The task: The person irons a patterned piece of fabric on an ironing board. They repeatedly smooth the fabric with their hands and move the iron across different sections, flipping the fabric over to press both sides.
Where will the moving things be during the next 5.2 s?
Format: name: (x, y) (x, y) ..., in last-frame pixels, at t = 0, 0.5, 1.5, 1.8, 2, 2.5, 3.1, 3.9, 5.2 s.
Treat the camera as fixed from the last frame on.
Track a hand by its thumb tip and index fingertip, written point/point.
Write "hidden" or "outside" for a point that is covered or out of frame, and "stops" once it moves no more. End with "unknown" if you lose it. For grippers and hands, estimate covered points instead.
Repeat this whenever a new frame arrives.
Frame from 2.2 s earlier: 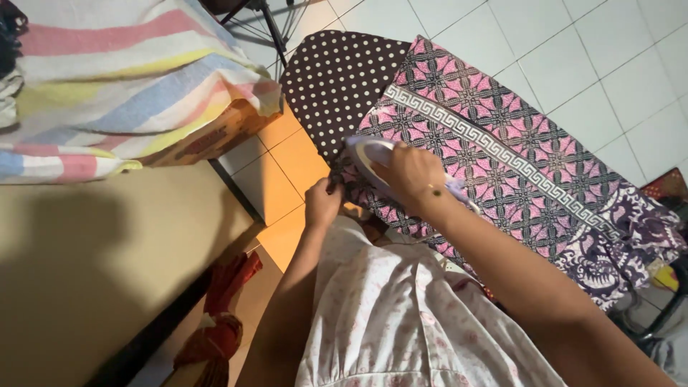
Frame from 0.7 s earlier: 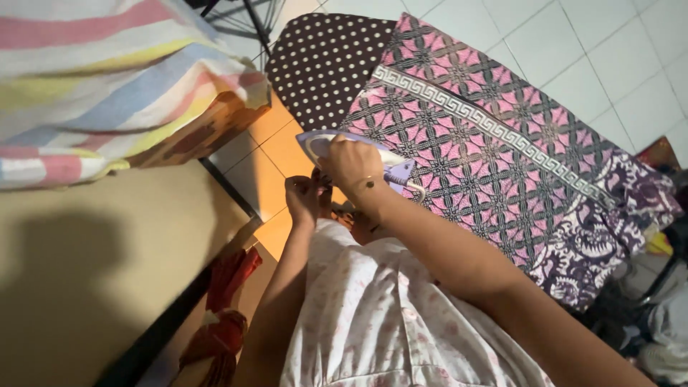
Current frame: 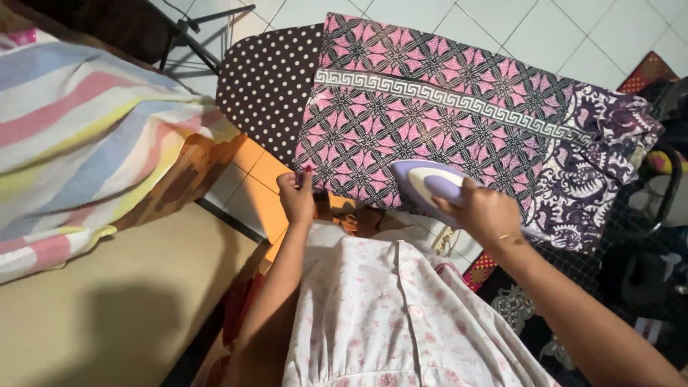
purple and white iron: (446, 193) (439, 147) (387, 128) (367, 133) (356, 120) (348, 114) (375, 131) (369, 133) (370, 136)
pink and purple batik shirt: (468, 129) (465, 125) (452, 132) stops
left hand: (308, 174)/(296, 177) (354, 194)/(354, 206) (350, 198)/(351, 206) (349, 204)/(349, 202) (349, 203)/(351, 195) (340, 194)/(335, 199) (310, 208)/(317, 222) (324, 195)/(323, 205) (317, 200)/(323, 201)
right hand: (434, 199)/(464, 190) (429, 154)/(459, 142) (367, 130)/(397, 118) (345, 144)/(371, 127) (331, 122)/(358, 109) (323, 113)/(351, 104) (350, 131)/(375, 115) (351, 146)/(374, 122) (353, 144)/(376, 126)

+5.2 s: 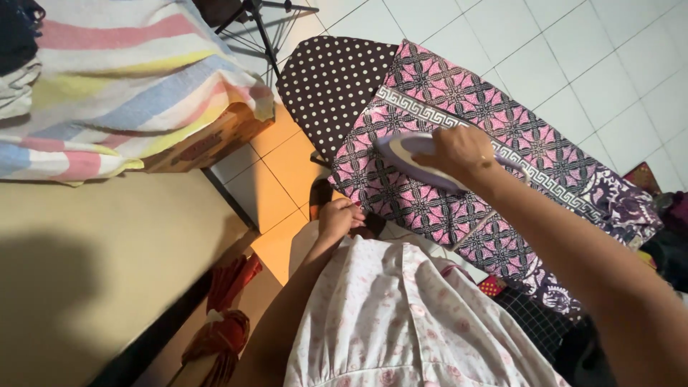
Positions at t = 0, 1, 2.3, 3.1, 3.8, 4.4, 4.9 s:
purple and white iron: (432, 159) (453, 200) (550, 250) (643, 279) (559, 261) (678, 309) outside
pink and purple batik shirt: (495, 177) (495, 177) (495, 177) (495, 177) (495, 177) (495, 177) (490, 190)
left hand: (355, 207)/(359, 209) (355, 209)/(359, 212) (386, 226)/(380, 226) (378, 227)/(371, 225) (382, 219)/(379, 216) (366, 208)/(361, 201) (346, 164)/(317, 147)
right hand: (416, 162)/(439, 151) (418, 205)/(441, 199) (468, 236)/(489, 243) (540, 267)/(562, 266) (470, 239)/(491, 246) (569, 264)/(585, 284) (673, 302)/(678, 315)

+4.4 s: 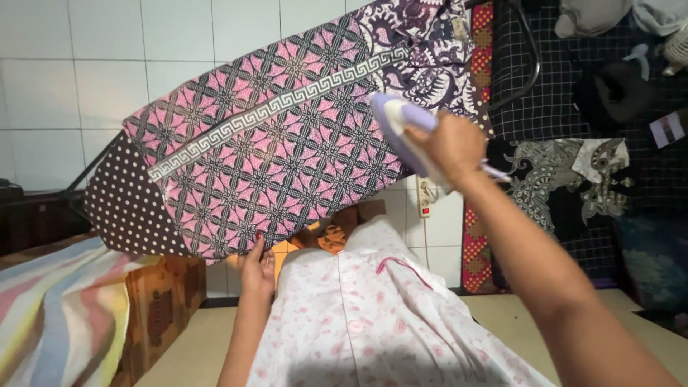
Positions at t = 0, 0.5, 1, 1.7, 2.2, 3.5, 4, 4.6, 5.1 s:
purple and white iron: (417, 138) (531, 61) (522, 32) (522, 32) (522, 32) (391, 133) (322, 141) (291, 153) (257, 165)
pink and purple batik shirt: (312, 134) (322, 129) (322, 129) (335, 113) (332, 120) (315, 109) stops
left hand: (260, 240)/(256, 238) (211, 231)/(181, 244) (190, 207)/(180, 209) (155, 146)/(155, 142) (198, 213)/(195, 217) (292, 216)/(292, 191) (293, 215)/(293, 194) (240, 214)/(254, 217) (248, 217)/(241, 221)
right hand: (405, 132)/(438, 129) (528, 55)/(547, 57) (475, 66)/(487, 69) (485, 16)/(488, 7) (483, 108)/(496, 89) (390, 128)/(420, 105) (328, 130)/(363, 111) (305, 140)/(335, 121) (283, 155)/(304, 132)

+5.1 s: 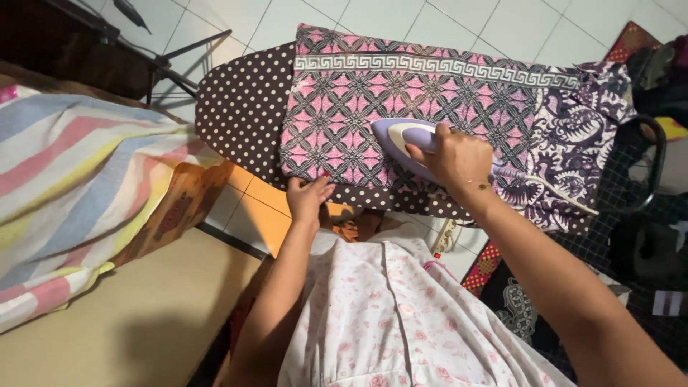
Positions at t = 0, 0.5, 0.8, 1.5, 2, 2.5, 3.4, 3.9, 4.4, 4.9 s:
purple and white iron: (425, 148) (405, 161) (391, 165) (339, 155) (377, 164) (403, 165) (323, 156) (354, 165) (406, 153) (349, 117)
left hand: (323, 179)/(313, 179) (313, 175)/(304, 178) (308, 175)/(305, 178) (271, 185)/(271, 182) (295, 161)/(289, 173) (289, 169)/(286, 171) (258, 170)/(262, 172) (283, 154)/(281, 160) (296, 157)/(288, 163) (289, 157)/(288, 165)
right hand: (410, 147)/(441, 138) (393, 172)/(420, 157) (380, 182)/(406, 163) (323, 171)/(353, 153) (364, 177)/(396, 159) (391, 179)/(420, 160) (293, 167)/(320, 151) (331, 178)/(361, 164) (389, 156)/(420, 143) (328, 122)/(356, 117)

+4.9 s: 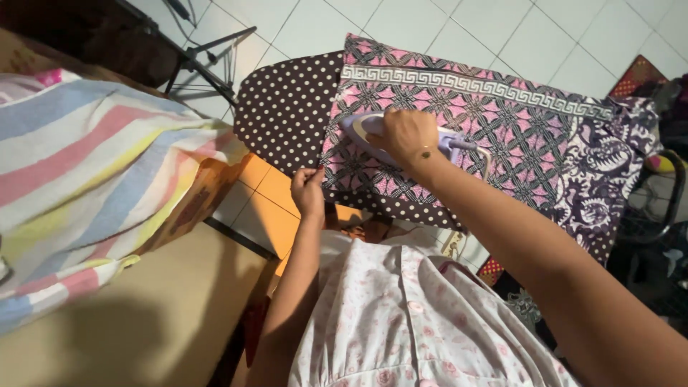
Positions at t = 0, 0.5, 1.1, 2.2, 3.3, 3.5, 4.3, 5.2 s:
purple and white iron: (392, 138) (386, 138) (500, 175) (658, 201) (651, 216) stops
pink and purple batik shirt: (484, 140) (484, 140) (484, 140) (490, 156) (481, 145) (480, 144) (475, 146) (510, 158)
left hand: (321, 168)/(319, 175) (330, 156)/(324, 150) (327, 159)/(322, 158) (439, 211)/(453, 196) (493, 174)/(496, 164) (500, 180)/(504, 166) (516, 222)/(539, 209) (517, 218)/(543, 199)
right hand: (368, 139)/(396, 137) (360, 136)/(385, 131) (496, 162)/(525, 176) outside (599, 203)/(618, 194) (573, 215)/(602, 202) (543, 236)/(559, 229) (619, 248)/(625, 234)

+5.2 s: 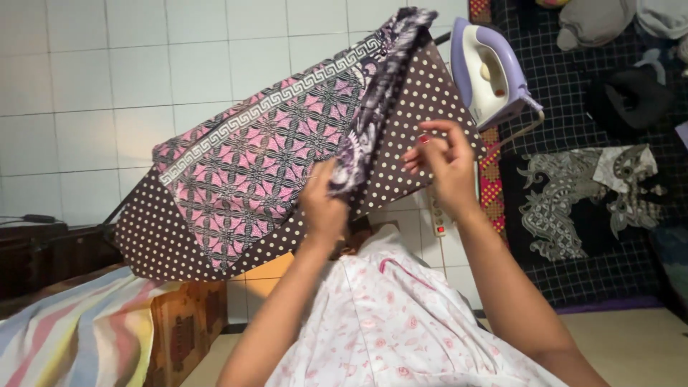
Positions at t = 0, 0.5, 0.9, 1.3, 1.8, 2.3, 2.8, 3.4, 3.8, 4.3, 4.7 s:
pink and purple batik shirt: (296, 145) (231, 165) (231, 166) (228, 167) (195, 156) (131, 140) (224, 123) (274, 206) (265, 133) (297, 121) (316, 149)
left hand: (336, 184)/(335, 157) (143, 269)/(137, 264) (227, 215)/(216, 205) (249, 182)/(240, 176) (115, 160)/(106, 151) outside unknown
right hand: (426, 145)/(424, 129) (376, 128)/(381, 120) (330, 94)/(319, 81) (311, 79)/(309, 76) (283, 24)/(290, 11) outside outside outside outside outside (427, 81)/(433, 83)

